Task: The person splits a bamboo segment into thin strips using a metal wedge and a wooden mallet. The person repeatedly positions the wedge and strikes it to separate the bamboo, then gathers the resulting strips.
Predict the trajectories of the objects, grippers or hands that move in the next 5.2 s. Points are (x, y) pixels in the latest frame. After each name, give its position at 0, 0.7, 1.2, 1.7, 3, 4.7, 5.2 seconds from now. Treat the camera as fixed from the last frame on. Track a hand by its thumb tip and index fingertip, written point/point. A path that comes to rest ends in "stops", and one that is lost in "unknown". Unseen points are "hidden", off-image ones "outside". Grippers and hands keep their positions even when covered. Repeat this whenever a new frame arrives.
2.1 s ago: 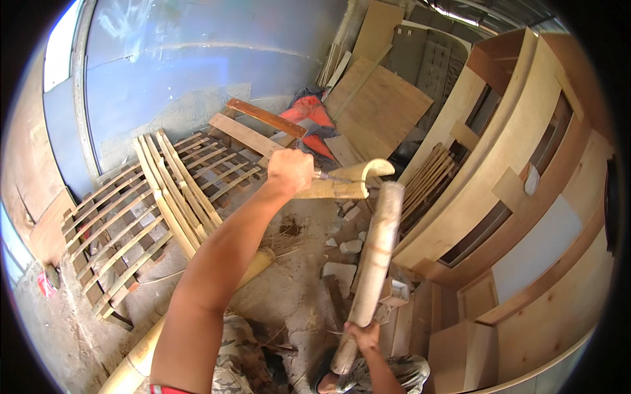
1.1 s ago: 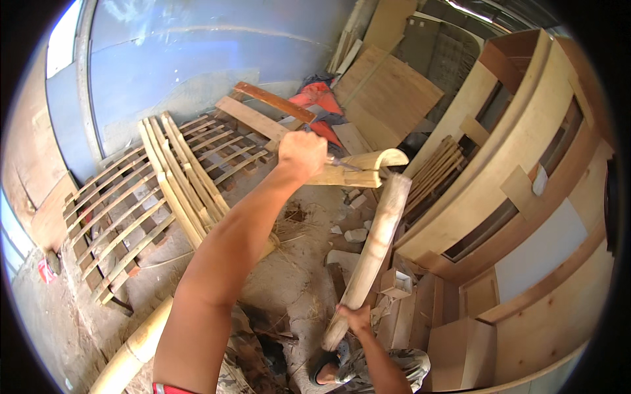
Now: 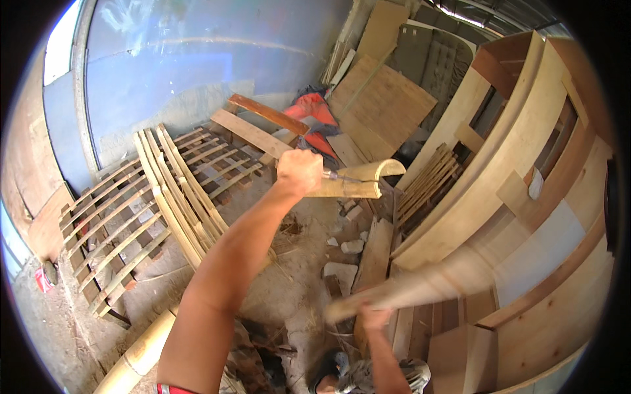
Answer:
long machete blade: (333, 176) (331, 180) (327, 173) (327, 174) (322, 169) (302, 169) (299, 229)
half-split bamboo segment: (353, 182) (352, 188) (347, 179) (348, 179) (341, 177) (319, 175) (320, 211)
round bamboo club: (429, 284) (358, 284) (416, 277) (460, 298) (391, 255) (352, 302) (311, 325)
left hand: (306, 176)/(304, 174) (309, 176)/(306, 173) (303, 172)/(300, 170) (303, 172)/(300, 170) (299, 168)/(298, 166) (271, 173)/(265, 170) (262, 241)/(257, 232)
right hand: (357, 303)/(368, 295) (337, 319)/(347, 315) (358, 303)/(372, 293) (390, 286)/(400, 277) (355, 302)/(372, 291) (345, 336)/(331, 331) (302, 339)/(310, 339)

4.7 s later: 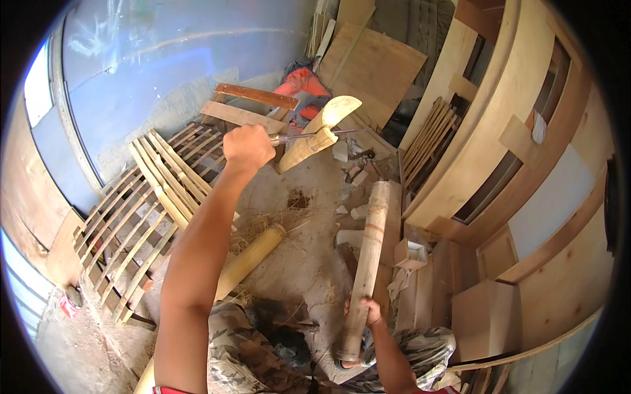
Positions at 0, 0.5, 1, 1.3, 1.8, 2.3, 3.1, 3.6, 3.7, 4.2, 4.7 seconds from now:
long machete blade: (294, 137) (301, 196) (295, 168) (291, 132) (290, 88) (306, 90) (321, 90) (318, 119) (320, 132) (310, 157) (288, 159)
half-split bamboo segment: (312, 140) (319, 176) (316, 151) (311, 124) (305, 102) (319, 103) (331, 110) (329, 123) (333, 130) (320, 148) (301, 144)
round bamboo club: (368, 266) (332, 295) (323, 301) stops
dark wooden plank: (349, 266) (349, 266) (349, 266) (349, 266) (349, 266) (349, 266) (349, 266) (349, 266) (349, 266) (342, 273) (323, 276)
left hand: (263, 146)/(258, 145) (265, 213)/(259, 205) (257, 186)/(249, 179) (250, 151)/(237, 145) (256, 117)/(242, 116) (273, 111)/(259, 110) (287, 111)/(269, 108) (286, 143)/(269, 140) (283, 154)/(270, 150) (272, 183)/(264, 178) (257, 188)/(250, 180)
right hand: (364, 302)/(350, 297) (324, 309)/(333, 309) (355, 306)/(365, 304) (363, 323)/(370, 311) (363, 328)/(372, 316) (354, 315)/(367, 304) (357, 325)/(369, 315) (354, 299)/(351, 307) (350, 292)/(344, 302) (351, 274)/(333, 284) (316, 291)/(315, 295)

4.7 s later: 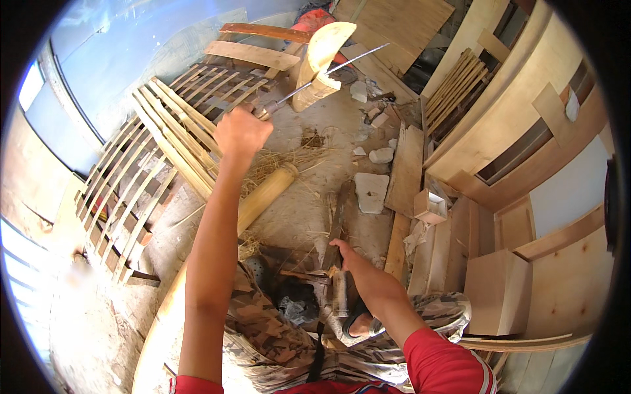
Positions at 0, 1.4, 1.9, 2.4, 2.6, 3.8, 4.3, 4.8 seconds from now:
long machete blade: (301, 89) (322, 82) (334, 80) (330, 58) (328, 55) (330, 59) (318, 61) (329, 69)
half-split bamboo segment: (315, 72) (338, 72) (341, 73) (341, 60) (340, 59) (346, 59) (340, 59) (348, 63)
dark wooden plank: (337, 227) (470, 135) (485, 105) (411, 135) (526, 139) (473, 102) (405, 157) (419, 136)
left hand: (262, 122)/(254, 114) (281, 101)/(269, 101) (286, 98)/(280, 97) (293, 67)/(289, 65) (289, 63)/(285, 62) (296, 66)/(290, 65) (288, 68)/(283, 67) (296, 77)/(292, 76)
right hand: (329, 242)/(327, 247) (395, 206)/(404, 202) (408, 205)/(419, 190) (389, 225)/(397, 221) (414, 183)/(425, 168) (408, 191)/(417, 182) (383, 229)/(392, 220) (371, 208)/(384, 200)

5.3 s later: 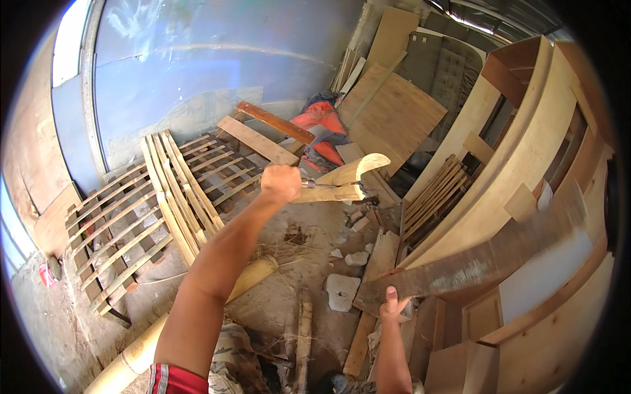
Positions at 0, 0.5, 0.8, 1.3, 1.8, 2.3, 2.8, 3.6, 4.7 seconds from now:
long machete blade: (319, 185) (301, 179) (307, 188) (323, 166) (331, 159) (320, 154) (315, 151) (294, 139) (314, 130)
half-split bamboo segment: (337, 183) (323, 175) (328, 184) (345, 177) (341, 164) (334, 162) (336, 156) (319, 144) (324, 146)
dark wooden plank: (478, 261) (400, 239) (436, 236) (428, 246) (475, 224) (407, 239) (376, 246) (361, 246) (350, 318)
left hand: (290, 187)/(288, 185) (276, 181)/(273, 179) (277, 192)/(273, 188) (288, 162)/(284, 157) (292, 165)/(282, 159) (286, 159)/(280, 155) (286, 153)/(282, 150) (264, 143)/(259, 139) (263, 133)/(252, 126)
right hand: (384, 291)/(395, 278) (357, 306)/(365, 304) (381, 300)/(382, 294) (372, 319)/(374, 314) (398, 298)/(404, 290) (378, 316)/(383, 309) (358, 319)/(366, 313) (350, 312)/(359, 308) (334, 340)/(343, 345)

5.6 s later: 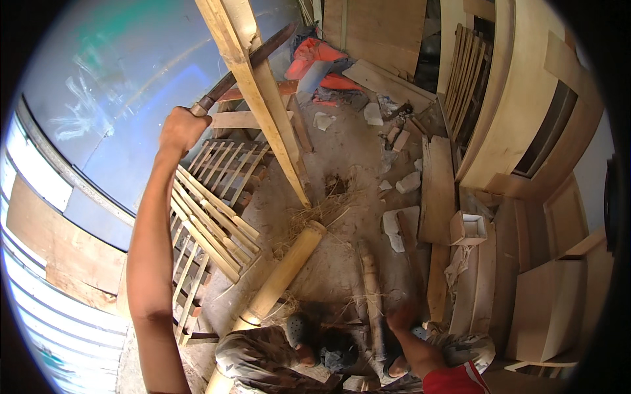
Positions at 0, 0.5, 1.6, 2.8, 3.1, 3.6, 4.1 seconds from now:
long machete blade: (232, 77) (232, 93) (216, 135) (237, 137) (218, 141) (228, 145) (228, 130)
half-split bamboo segment: (261, 94) (255, 104) (241, 123) (254, 128) (241, 131) (251, 132) (240, 124)
round bamboo club: (374, 300) (374, 300) (446, 81) (600, 134) (399, 179) (397, 200) (375, 243)
left hand: (207, 121)/(192, 128) (208, 134)/(192, 140) (189, 165)/(187, 163) (200, 174)/(199, 170) (185, 167)/(184, 161) (199, 172)/(199, 167) (204, 164)/(204, 160)
right hand: (390, 308)/(406, 297) (365, 336)/(384, 332) (410, 275)/(427, 244) (424, 282)/(449, 224) (389, 301)/(407, 277) (394, 301)/(413, 280) (385, 322)/(395, 308)

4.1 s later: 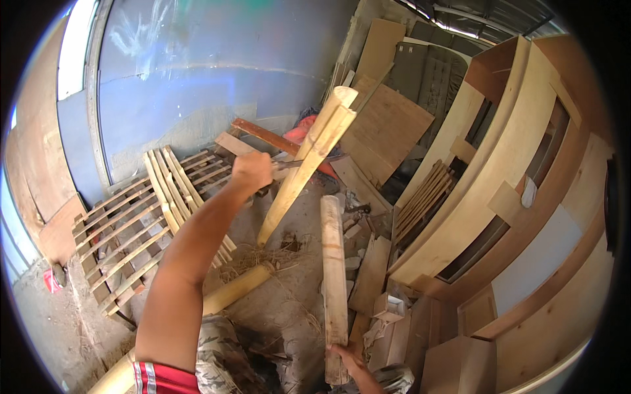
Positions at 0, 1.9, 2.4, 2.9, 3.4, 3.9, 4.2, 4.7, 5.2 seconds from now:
long machete blade: (294, 164) (345, 129) (336, 147) (333, 167) (306, 162) (309, 155) (311, 155) (332, 170) (324, 170)
half-split bamboo segment: (304, 165) (361, 158) (342, 175) (343, 191) (316, 188) (315, 189) (318, 181) (338, 180) (332, 178)
round bamboo club: (334, 288) (365, 292) (377, 284) (363, 295) (432, 191) (382, 248) (421, 215) (411, 242) (403, 248)
left hand: (263, 173)/(260, 170) (320, 145)/(311, 146) (314, 166)/(308, 169) (320, 173)/(311, 176) (282, 185)/(270, 190) (280, 173)/(274, 179) (281, 170)/(273, 169) (299, 181)/(288, 175) (290, 177)/(285, 171)
right hand: (329, 347)/(335, 341) (349, 338)/(353, 336) (352, 334)/(355, 333) (348, 340)/(355, 336) (399, 267)/(410, 255) (381, 319)/(389, 308) (393, 285)/(404, 274) (385, 312)/(398, 298) (384, 326)/(394, 312)

